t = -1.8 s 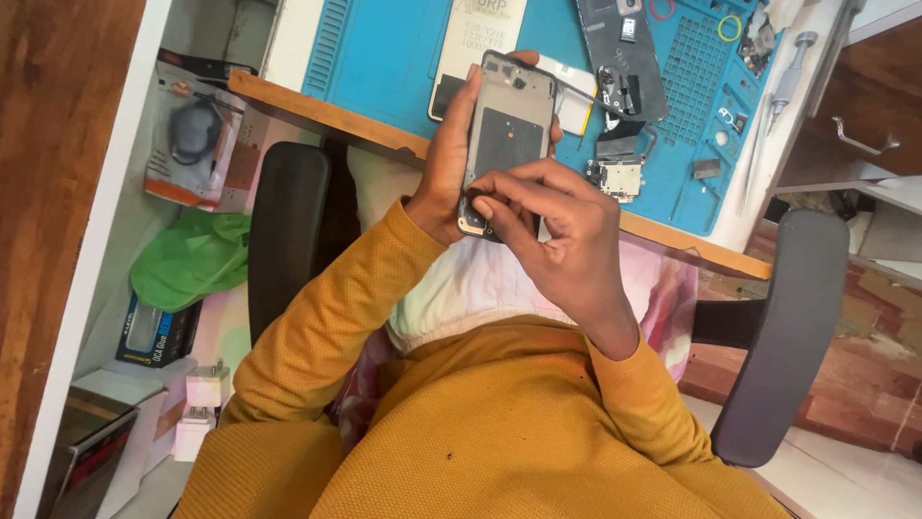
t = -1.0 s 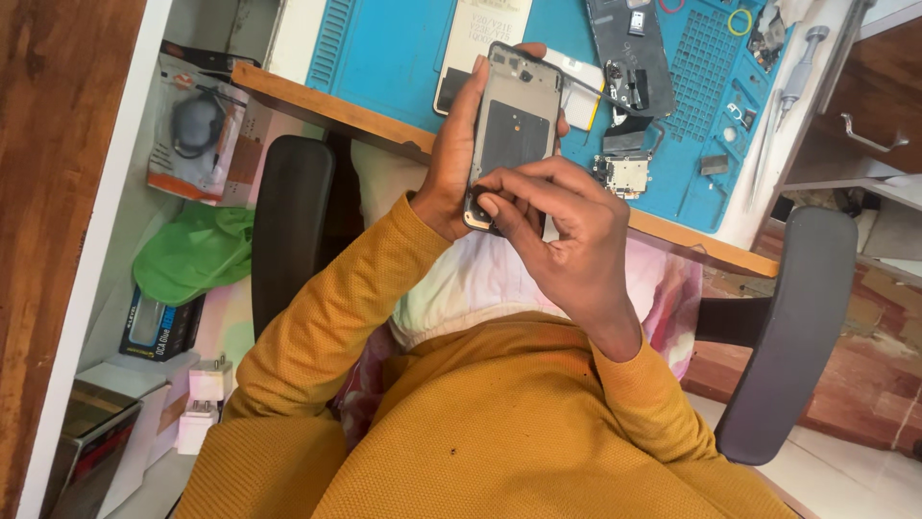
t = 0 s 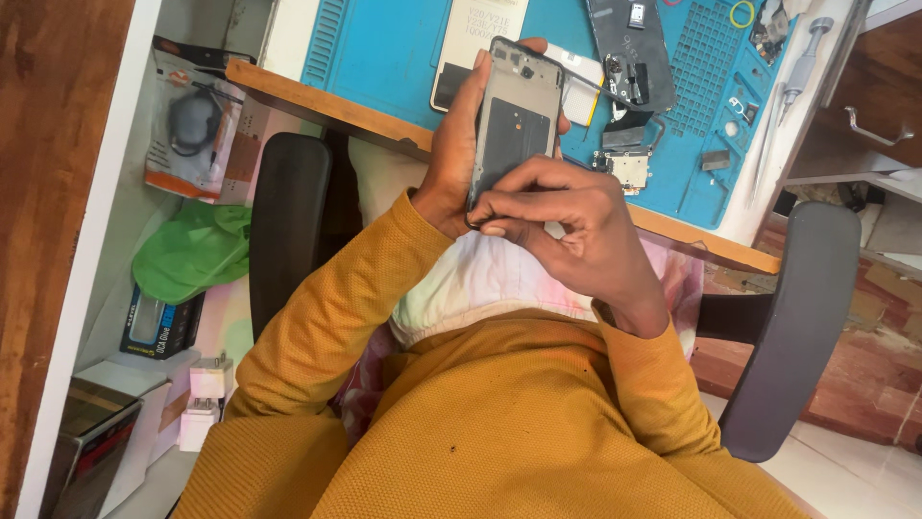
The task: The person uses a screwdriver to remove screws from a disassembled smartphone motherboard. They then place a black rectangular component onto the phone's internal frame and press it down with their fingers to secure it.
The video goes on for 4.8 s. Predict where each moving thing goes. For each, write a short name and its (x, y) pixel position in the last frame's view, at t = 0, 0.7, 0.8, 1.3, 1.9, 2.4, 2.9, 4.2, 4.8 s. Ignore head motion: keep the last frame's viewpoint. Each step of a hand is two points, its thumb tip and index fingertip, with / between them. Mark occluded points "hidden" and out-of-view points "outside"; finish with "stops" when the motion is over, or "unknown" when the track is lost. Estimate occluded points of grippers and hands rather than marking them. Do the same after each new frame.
smartphone frame with black panel: (517, 136) (517, 136) (516, 135) (516, 135) (516, 136) (522, 141) (526, 148) (529, 159) (535, 151)
small black piece: (479, 203) (482, 211) (482, 210) hidden hidden (493, 217) hidden hidden hidden
left hand: (478, 53)/(545, 47) (476, 52)/(546, 46) (476, 52)/(548, 46) (473, 53)/(545, 45) (478, 54)/(547, 49) (483, 58)/(549, 52) (492, 62)/(555, 66) (500, 72)/(575, 67) (495, 73)/(579, 93)
right hand: (489, 225)/(478, 203) (486, 213)/(486, 197) (485, 213)/(486, 197) (480, 222)/(481, 199) (493, 229)/(481, 207) (496, 219)/(496, 201) (523, 230)/(491, 209) (751, 136)/(757, 153) (635, 147)/(633, 98)

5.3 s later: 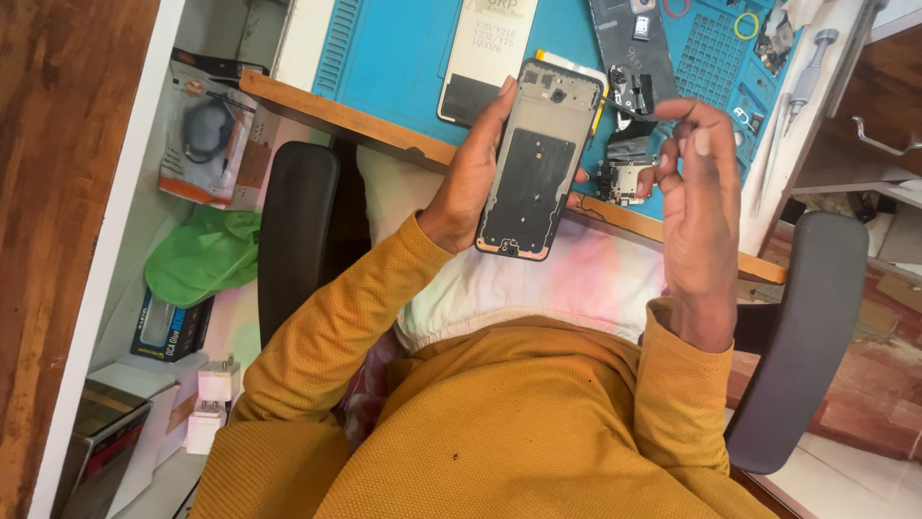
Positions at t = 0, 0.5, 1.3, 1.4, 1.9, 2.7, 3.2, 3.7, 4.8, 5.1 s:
smartphone frame with black panel: (540, 160) (540, 162) (582, 124) (578, 128) (564, 149) (539, 152) (533, 155) stops
small black piece: hidden (612, 136) (691, 106) (684, 111) (573, 109) (522, 100) hidden hidden hidden hidden
left hand: (503, 82)/(582, 106) (508, 85)/(569, 66) (585, 197)/(562, 34) (587, 199)/(546, 28) (584, 219)/(538, 57) (577, 205)/(551, 98) (569, 199)/(540, 99) (563, 200)/(533, 108) (565, 204)/(533, 116) (564, 204)/(534, 119)
right hand: (696, 130)/(657, 116) (623, 135)/(618, 116) (698, 113)/(681, 103) (696, 115)/(679, 110) (583, 117)/(591, 93) (531, 109)/(539, 85) (522, 115)/(526, 98) (521, 117)/(525, 94) (521, 129)/(519, 105) (523, 132)/(520, 109)

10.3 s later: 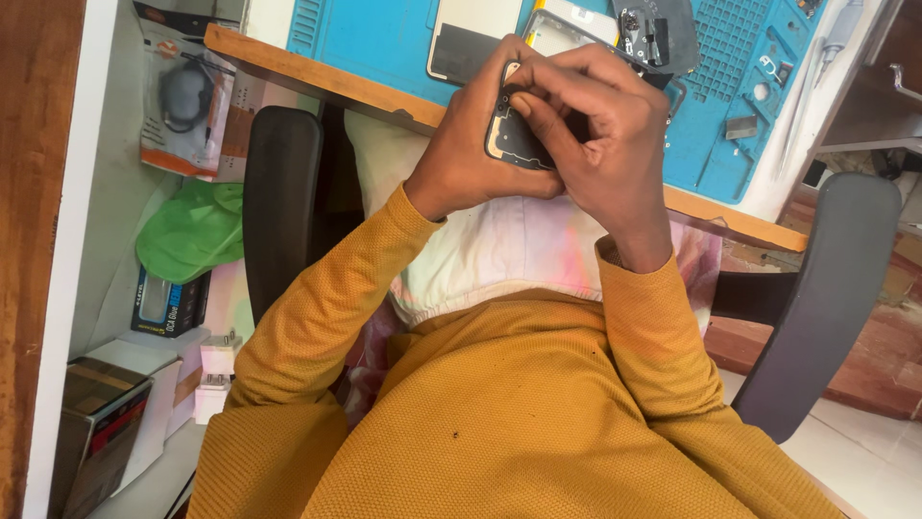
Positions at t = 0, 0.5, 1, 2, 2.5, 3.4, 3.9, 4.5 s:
smartphone frame with black panel: (527, 130) (527, 127) (527, 129) (529, 126) (528, 126) (542, 126) (543, 132) (580, 142)
small black piece: (511, 92) (516, 86) (516, 87) (514, 89) (517, 90) (543, 77) (542, 87) hidden
left hand: (562, 182)/(542, 86) (564, 179)/(542, 81) (564, 180)/(547, 80) (565, 178)/(545, 79) (564, 179)/(546, 80) (570, 183)/(547, 79) (571, 187)/(556, 85) (578, 201)/(566, 94)
right hand: (519, 98)/(519, 71) (523, 93)/(524, 66) (519, 101)/(519, 75) (523, 90)/(525, 70) (522, 95)/(523, 71) (546, 88)/(546, 67) (564, 96)/(575, 67) (809, 63)/(766, 89)

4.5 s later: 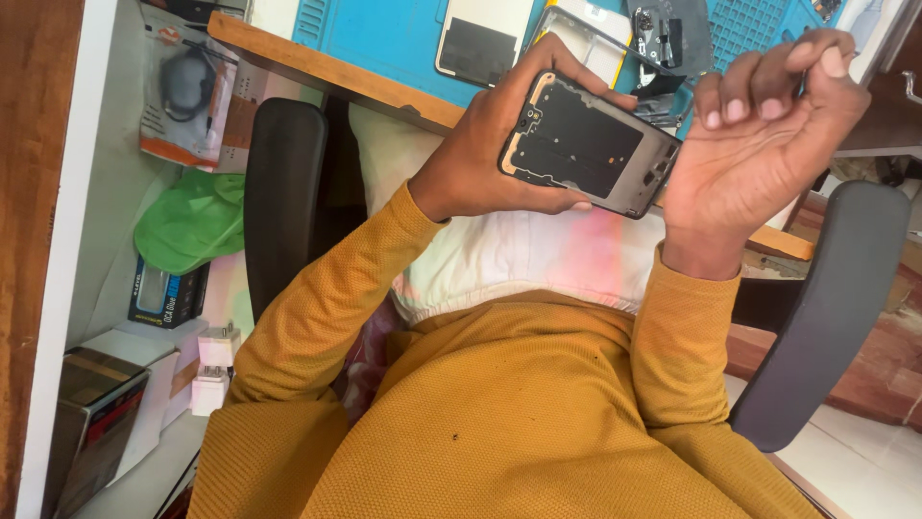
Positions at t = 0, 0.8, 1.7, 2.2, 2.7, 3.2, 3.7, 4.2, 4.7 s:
smartphone frame with black panel: (591, 146) (564, 143) (543, 137) (538, 135) (531, 133) (530, 131) (533, 122) stops
left hand: (587, 205)/(578, 97) (588, 206)/(572, 96) (583, 186)/(573, 89) (578, 184)/(570, 89) (572, 185)/(557, 84) (572, 184)/(560, 81) (569, 186)/(564, 81) stops
right hand: (828, 71)/(782, 97) (590, 92)/(604, 78) (539, 118)/(552, 99) (545, 111)/(554, 93) (531, 109)/(534, 85) (533, 105)/(537, 80) (529, 120)/(530, 96) (527, 134)/(529, 108) (528, 133)/(531, 110)

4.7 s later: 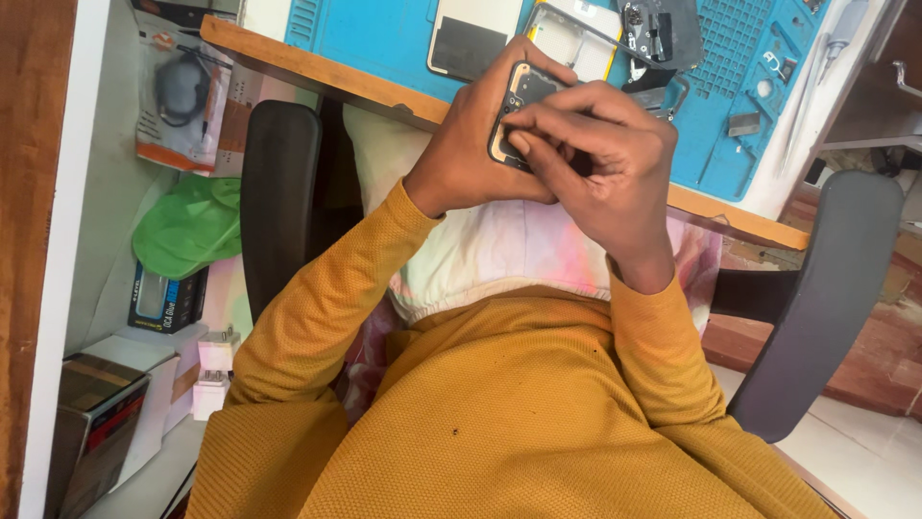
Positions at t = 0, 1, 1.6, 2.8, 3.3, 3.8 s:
small black piece: hidden (517, 123) (523, 120) hidden (511, 150) (523, 142)
left hand: (566, 185)/(559, 82) (571, 187)/(563, 83) (567, 190)/(565, 86) (581, 185)/(552, 89) (576, 197)/(555, 104) (573, 236)/(584, 72)
right hand: (521, 133)/(523, 110) (523, 130)/(525, 107) (529, 128)/(537, 106) (516, 156)/(521, 136) (521, 153)/(521, 128) (535, 149)/(537, 118)

